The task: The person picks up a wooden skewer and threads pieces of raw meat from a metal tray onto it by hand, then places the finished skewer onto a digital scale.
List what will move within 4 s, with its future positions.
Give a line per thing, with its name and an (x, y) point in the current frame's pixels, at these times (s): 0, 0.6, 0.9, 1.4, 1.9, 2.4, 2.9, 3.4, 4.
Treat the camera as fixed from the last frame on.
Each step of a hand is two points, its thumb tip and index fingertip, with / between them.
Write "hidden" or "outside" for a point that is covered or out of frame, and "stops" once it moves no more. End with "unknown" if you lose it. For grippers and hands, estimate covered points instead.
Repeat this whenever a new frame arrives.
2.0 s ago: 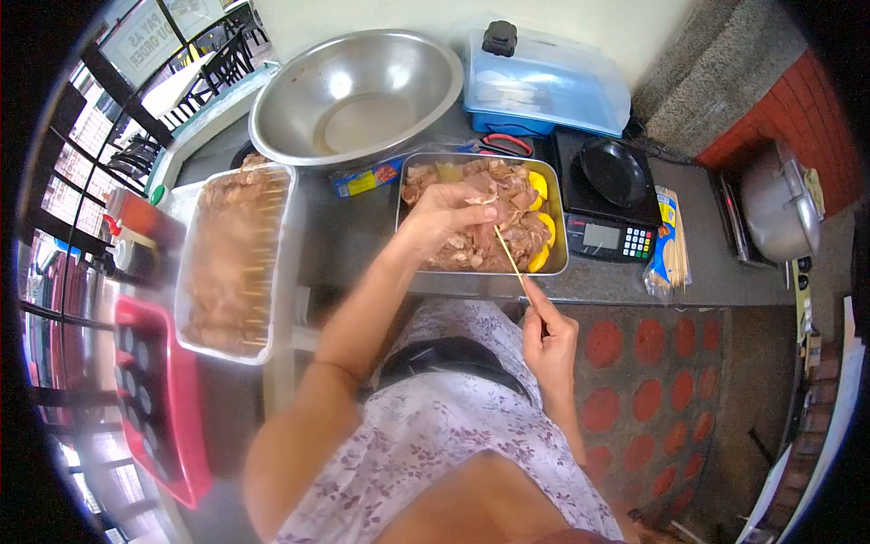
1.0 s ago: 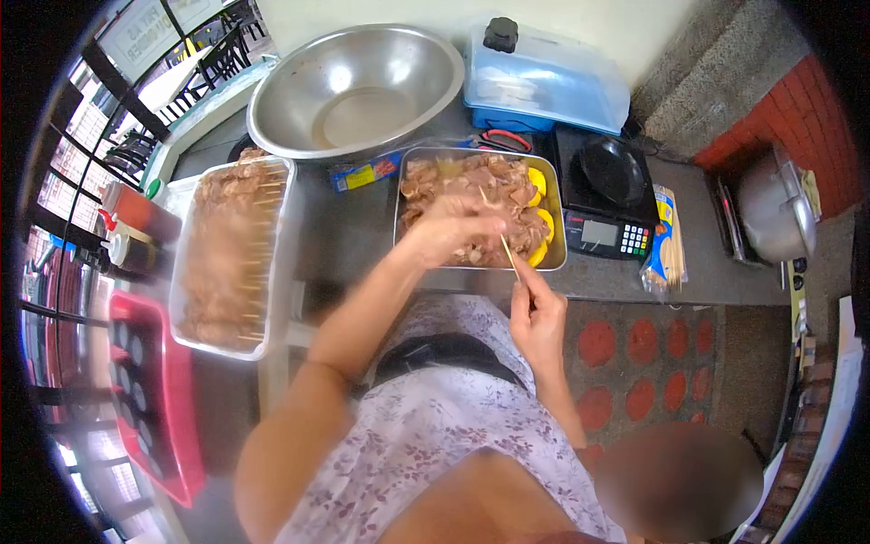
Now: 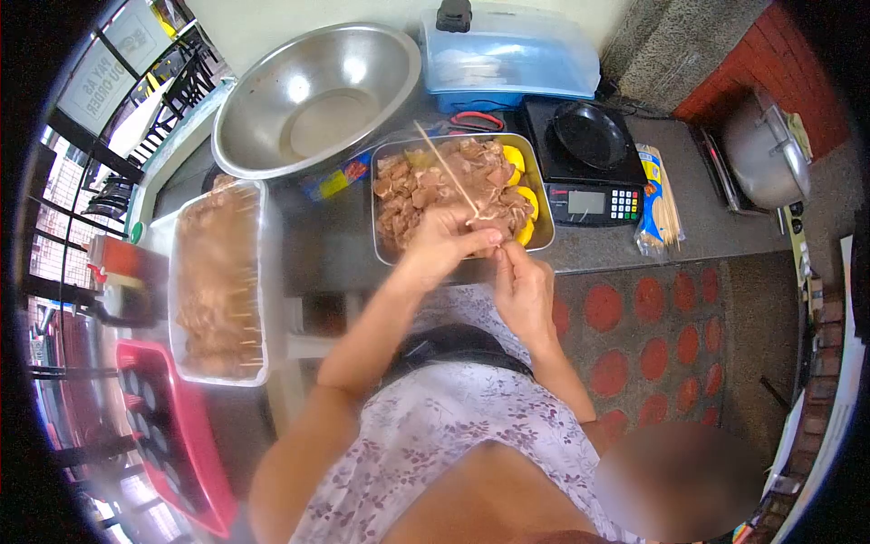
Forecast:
wooden skewer: (459, 185) (463, 174) (464, 185) (509, 171) (499, 182) (486, 185) (486, 188) (482, 189) (501, 184)
small pink meat piece: (488, 230) (490, 225) (490, 236) (528, 229) (521, 237) (513, 242) (514, 244) (512, 246) (527, 242)
left hand: (493, 224)/(496, 217) (492, 228)/(498, 218) (500, 242)/(501, 231) (408, 179)/(407, 173) (453, 160)/(453, 150) (433, 148)/(444, 146) (438, 160)/(443, 145) (426, 160)/(426, 148) (423, 186)/(419, 167)
right hand: (501, 247)/(499, 249) (503, 244)/(499, 245) (503, 251)/(501, 256) (535, 243)/(531, 244) (530, 251)/(525, 250) (524, 253)/(519, 256) (524, 258)/(520, 254) (523, 258)/(517, 260) (536, 255)/(532, 253)

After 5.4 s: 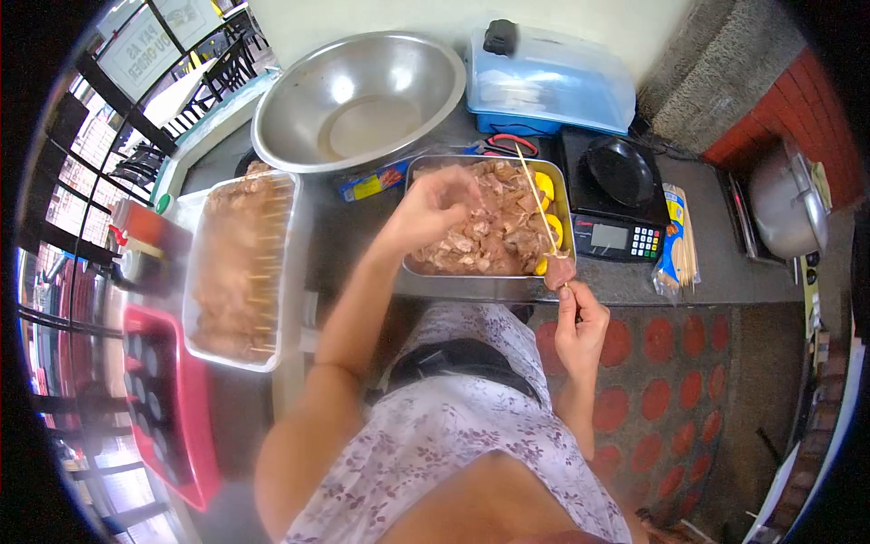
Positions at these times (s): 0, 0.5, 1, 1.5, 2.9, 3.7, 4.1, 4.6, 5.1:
wooden skewer: (541, 212) (535, 218) (533, 235) (528, 238) (508, 253) stops
small pink meat piece: (559, 271) (558, 275) (555, 286) (550, 291) (534, 301) (530, 301) (530, 299) (525, 296) (524, 295)
long pink meat piece: hidden hidden hidden (460, 194) (470, 198) (466, 195) (469, 197) (472, 200) (481, 205)
left hand: (475, 207)/(477, 192) (479, 192)/(486, 177) (455, 196)/(459, 189) (477, 198)/(467, 185) (470, 168)/(488, 166) (461, 163)/(476, 160) (470, 168)/(483, 164) (469, 168)/(486, 165) (479, 180)/(496, 174)
right hand: (565, 286)/(562, 282) (565, 292)/(561, 287) (562, 301)/(560, 297) (555, 307)/(552, 304) (544, 314)/(539, 312) (539, 315)/(536, 314) (539, 313)/(534, 311) (533, 310)/(530, 307) (531, 311)/(528, 307)

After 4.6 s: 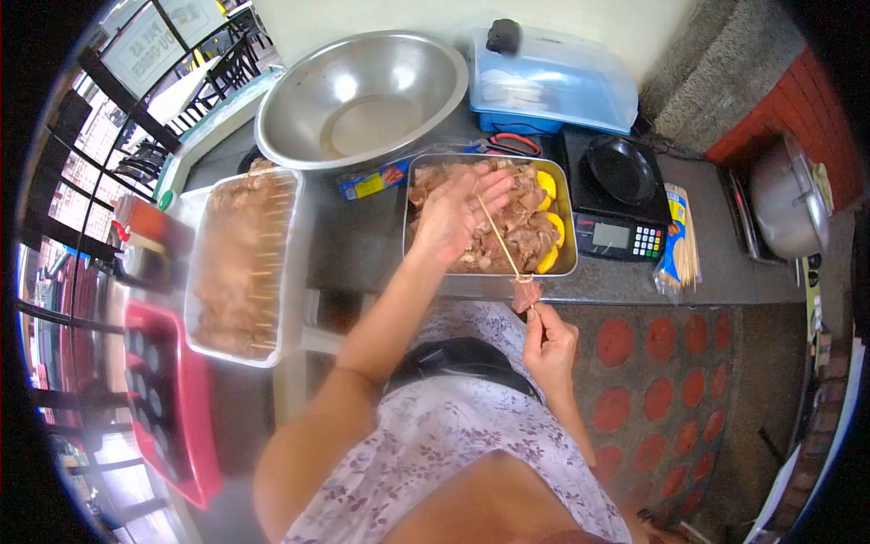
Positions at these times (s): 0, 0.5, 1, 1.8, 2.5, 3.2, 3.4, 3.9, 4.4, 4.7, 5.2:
wooden skewer: (506, 248) (507, 249) (509, 249) (509, 249) (516, 244) (510, 251) (511, 252) (508, 249) (495, 231) stops
small pink meat piece: (525, 294) (524, 293) (528, 293) (528, 291) (532, 289) (530, 299) (533, 299) (525, 292) (493, 260) hidden hidden
long pink meat piece: (473, 199) (481, 203) (478, 195) (478, 192) (489, 193) (484, 200) (485, 203) (480, 196) (474, 165) (473, 175) (481, 180)
left hand: (470, 167)/(487, 164) (480, 178)/(496, 173) (471, 162)/(492, 169) (464, 150)/(496, 166) (483, 168)/(498, 162) (488, 184)/(497, 166) (490, 189)/(501, 169) (478, 167)/(494, 163) (463, 135)/(484, 130) (464, 138)/(493, 140) (477, 146)/(500, 150)
right hand: (532, 308)/(530, 305) (531, 309)/(528, 305) (535, 309)/(531, 303) (535, 309)/(532, 303) (540, 306)/(534, 304) (540, 312)/(534, 310) (541, 311)/(535, 310) (535, 304)/(529, 304) (492, 226)/(486, 223) (495, 229)/(487, 223) (501, 227)/(491, 221)

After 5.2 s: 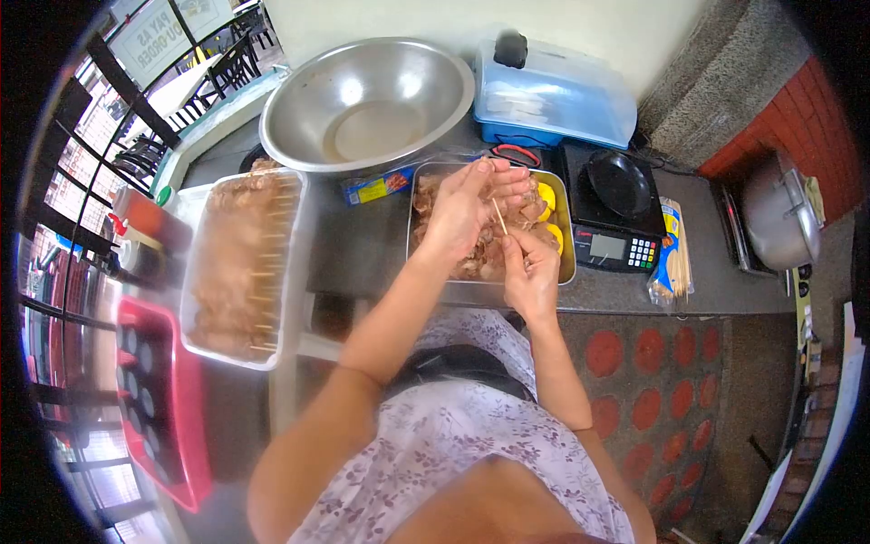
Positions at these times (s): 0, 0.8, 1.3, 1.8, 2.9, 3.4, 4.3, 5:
wooden skewer: (506, 235) (502, 232) (489, 208) (497, 208) (502, 188) (498, 183) (506, 177) (493, 182)
small pink meat piece: hidden hidden (502, 252) (519, 256) (519, 242) (517, 239) (521, 232) (514, 236)
long pink meat piece: (489, 189) (492, 201) (476, 171) (483, 188) (508, 208) (509, 204) (512, 198) (504, 204)
left hand: (487, 157)/(508, 162) (483, 172)/(510, 182) (466, 144)/(491, 149) (485, 161)/(506, 167) (523, 220)/(528, 205) (514, 202)/(520, 194) (528, 222)/(526, 222) (519, 214)/(514, 216)
right hand: (507, 235)/(497, 230) (504, 236)/(493, 232) (522, 257)/(507, 259) (528, 262)/(513, 276) (521, 251)/(514, 261) (521, 248)/(511, 250) stops

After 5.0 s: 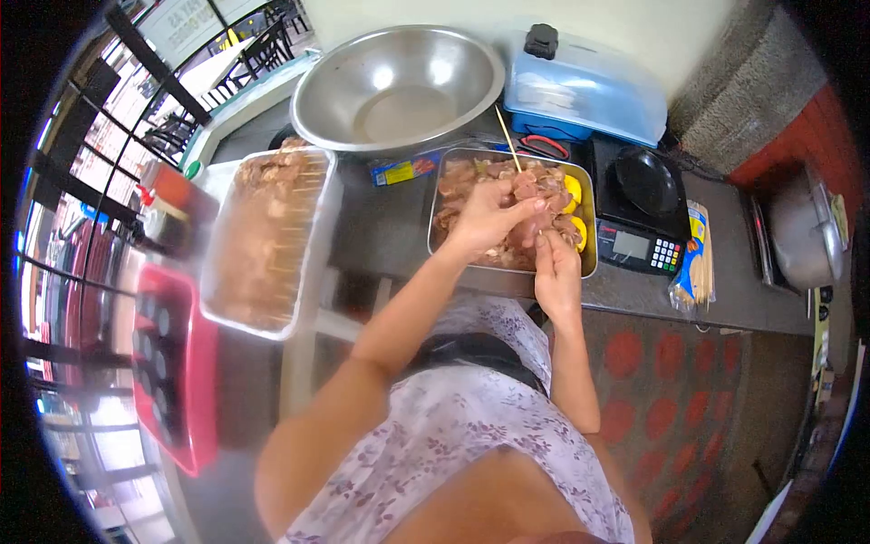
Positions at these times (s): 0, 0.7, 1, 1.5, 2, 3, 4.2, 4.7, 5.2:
wooden skewer: (518, 169) (568, 195) (556, 218) (562, 226) (565, 228) (540, 235) (532, 238) stops
small pink meat piece: (536, 224) (579, 256) (570, 276) (575, 285) (577, 287) (559, 291) (552, 293) stops
long pink meat piece: (527, 192) (572, 223) (564, 242) (569, 254) (572, 254) (550, 261) (543, 263) stops
left hand: (541, 202)/(537, 204) (487, 213)/(489, 204) (484, 170)/(488, 181) (495, 188)/(487, 181) (508, 246)/(506, 242) (501, 173)/(508, 184) (498, 162)/(506, 169) stops
right hand: (540, 233)/(530, 237) (586, 263)/(571, 269) (578, 282)/(563, 290) (581, 295)/(568, 300) (582, 298)/(571, 303) (565, 302)/(555, 308) (558, 304)/(549, 309) (557, 302)/(546, 308) (553, 302)/(545, 304)

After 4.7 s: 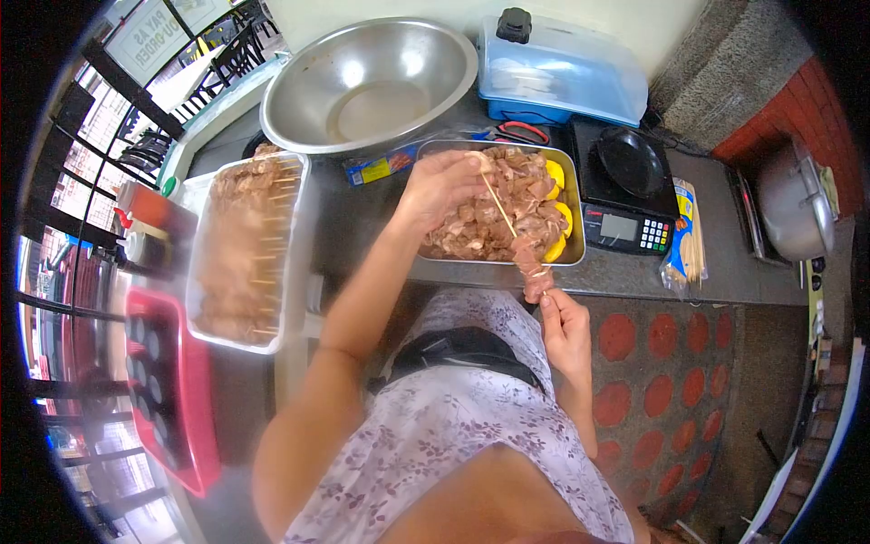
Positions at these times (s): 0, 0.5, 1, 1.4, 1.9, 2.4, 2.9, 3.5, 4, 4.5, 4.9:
wooden skewer: (513, 228) (512, 229) (512, 230) (506, 229) (496, 226) (494, 225) (500, 202) (495, 199) (502, 186) (499, 178) (496, 168)
small pink meat piece: (538, 284) (535, 282) (536, 281) (530, 279) (517, 278) (511, 275) (517, 250) (513, 251) (521, 239) (520, 234) (520, 226)
long pink meat piece: (526, 254) (524, 252) (524, 253) (517, 250) (506, 249) (501, 247) (508, 224) (503, 222) (512, 213) (512, 209) (509, 199)
pale fatty meat piece: (478, 165) (480, 164) (482, 166) (480, 167) (473, 166) (476, 171) (484, 156) (478, 153) (503, 185) (502, 183) (498, 172)
left hand: (476, 155)/(483, 156) (474, 155)/(482, 157) (480, 158)/(485, 161) (480, 161)/(486, 165) (472, 158)/(481, 162) (477, 165)/(486, 172) (482, 162)/(499, 165) (480, 144)/(495, 151) (503, 180)/(517, 189) (518, 194)/(526, 196) (508, 171)/(516, 173)
right hand: (547, 293)/(536, 299) (542, 293)/(534, 294) (545, 293)/(537, 297) (536, 291)/(531, 301) (523, 288)/(518, 299) (517, 287)/(509, 294) (523, 261)/(516, 270) (519, 263)/(511, 268) (523, 253)/(517, 261) (525, 243)/(515, 245) (524, 235)/(514, 243)

